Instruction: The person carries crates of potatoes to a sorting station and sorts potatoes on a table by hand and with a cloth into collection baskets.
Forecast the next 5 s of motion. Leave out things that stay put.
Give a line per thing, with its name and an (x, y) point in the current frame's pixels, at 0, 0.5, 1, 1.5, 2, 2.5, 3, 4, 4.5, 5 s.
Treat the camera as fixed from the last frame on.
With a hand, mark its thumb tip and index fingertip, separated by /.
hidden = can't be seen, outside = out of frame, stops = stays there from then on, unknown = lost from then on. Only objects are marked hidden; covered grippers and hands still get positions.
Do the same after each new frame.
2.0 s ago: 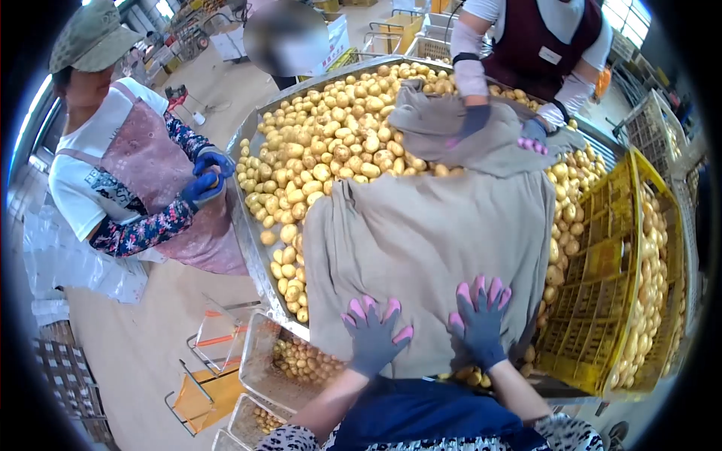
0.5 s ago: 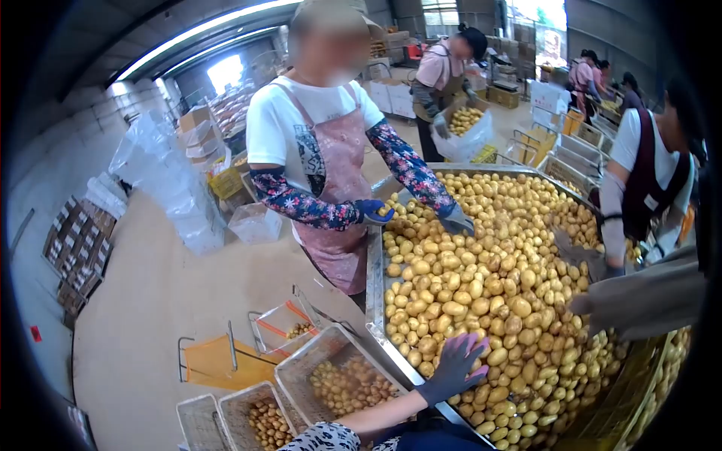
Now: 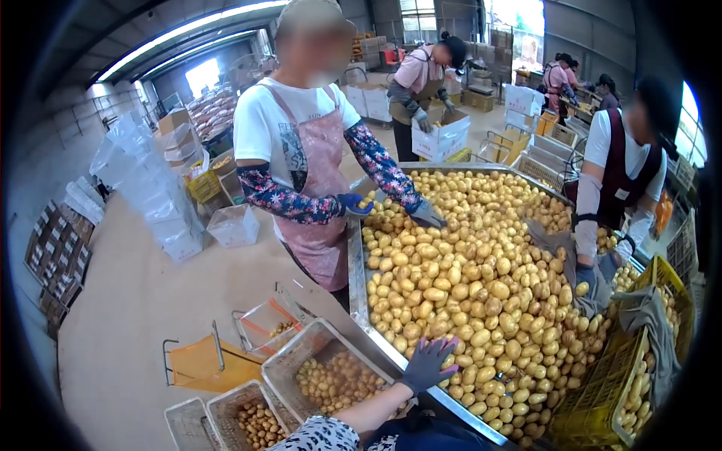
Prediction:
handful of small potatoes: hidden hidden hidden hidden hidden hidden hidden (459, 293) (478, 297) (495, 301)
left hand: (457, 366)/(454, 338) (457, 366)/(448, 338) (456, 366)/(447, 340) (458, 365)/(449, 339) (458, 365)/(451, 338) (458, 364)/(448, 341) (452, 339)/(452, 318) (462, 275)/(468, 280) (473, 325)/(469, 317) (504, 309)/(493, 287)
right hand: (595, 394)/(613, 375) (536, 407)/(552, 394) (542, 405)/(554, 390) (536, 402)/(554, 386) (538, 393)/(556, 376) (539, 393)/(557, 377) (497, 333)/(504, 312) (509, 281)/(505, 274) (503, 280)/(503, 275) (548, 290)/(553, 275)

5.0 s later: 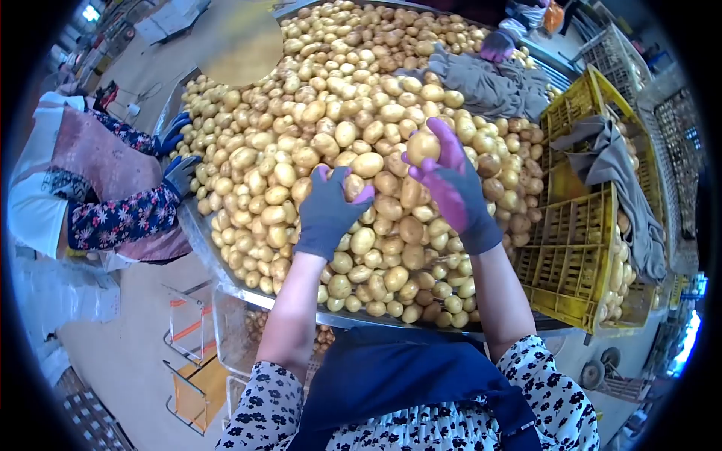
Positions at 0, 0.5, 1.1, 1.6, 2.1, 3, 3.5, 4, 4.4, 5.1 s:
round yellow potato: (423, 148) (402, 197) (278, 340) hidden hidden hidden hidden hidden hidden hidden
handful of small potatoes: (353, 187) (239, 282) hidden hidden hidden hidden hidden hidden hidden hidden
left hand: (372, 195)/(343, 168) (210, 281)/(236, 264) (251, 342)/(260, 330) (172, 362)/(173, 348) (268, 224)/(253, 215) (310, 231)/(320, 228) (350, 253)/(356, 238) (395, 203)/(394, 182) (291, 183)/(295, 173) (245, 309)/(245, 295)
right hand: (427, 162)/(427, 124) (403, 209)/(405, 174) (300, 343)/(268, 306) (380, 265)/(368, 244) (420, 245)/(419, 216) (430, 179)/(428, 170) (425, 178)/(424, 152) (417, 232)/(414, 206) (416, 176)/(407, 162) (390, 166)/(389, 161)

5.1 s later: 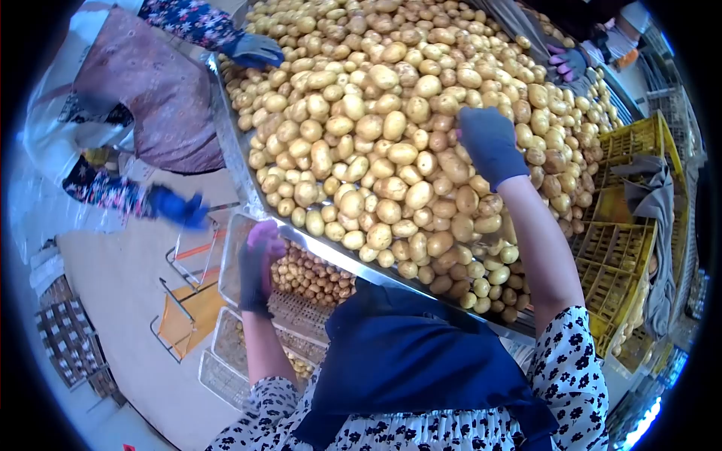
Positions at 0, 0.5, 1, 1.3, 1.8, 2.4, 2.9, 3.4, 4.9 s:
handful of brownish potatoes: hidden hidden hidden hidden hidden (383, 263) (378, 266) (391, 229) (322, 287)
left hand: (272, 237)/(276, 223) (354, 224)/(358, 206) (357, 199)/(362, 181) (389, 238)/(396, 222) (346, 250)/(349, 236) (395, 241)/(403, 229) (386, 259)/(396, 239) (386, 237)/(396, 206) (296, 279)/(322, 254)
right hand: (468, 130)/(467, 124) (552, 143)/(525, 121) (470, 282)/(473, 261) (517, 234)/(523, 222) (534, 246)/(546, 230) (497, 240)/(504, 217) (509, 232)/(516, 203) (465, 273)/(461, 240) (358, 305)/(335, 269)

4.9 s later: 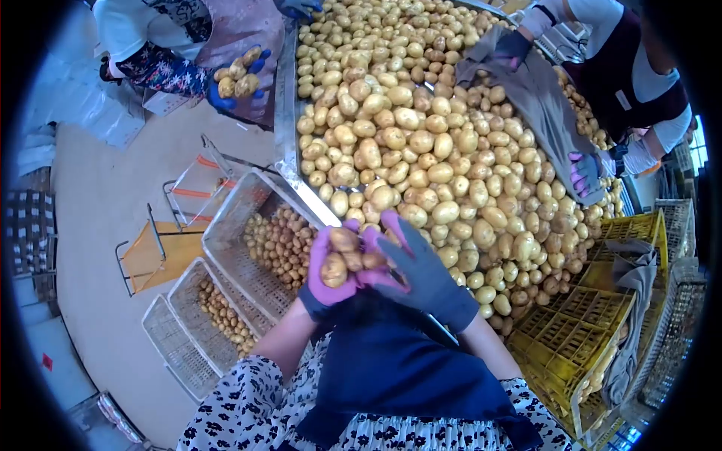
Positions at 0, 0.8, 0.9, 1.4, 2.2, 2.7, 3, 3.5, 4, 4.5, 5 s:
left hand: (325, 239)/(357, 225) (345, 180)/(336, 157) (380, 175)/(366, 139) (409, 87)/(383, 55) (428, 112)/(430, 93) (425, 86)/(436, 87) (483, 139)/(487, 127) (476, 147)/(477, 137) (487, 147)/(485, 145) (491, 134)/(494, 125) (508, 149)/(508, 135)
right hand: (375, 283)/(371, 241) (447, 269)/(452, 242) (459, 266)/(466, 240) (497, 259)/(519, 242) (497, 258)/(515, 244) (496, 258)/(513, 244) (505, 257)/(523, 243) (523, 197)/(523, 183) (521, 219)/(522, 213) (554, 244)/(549, 237) (506, 239)/(512, 226)

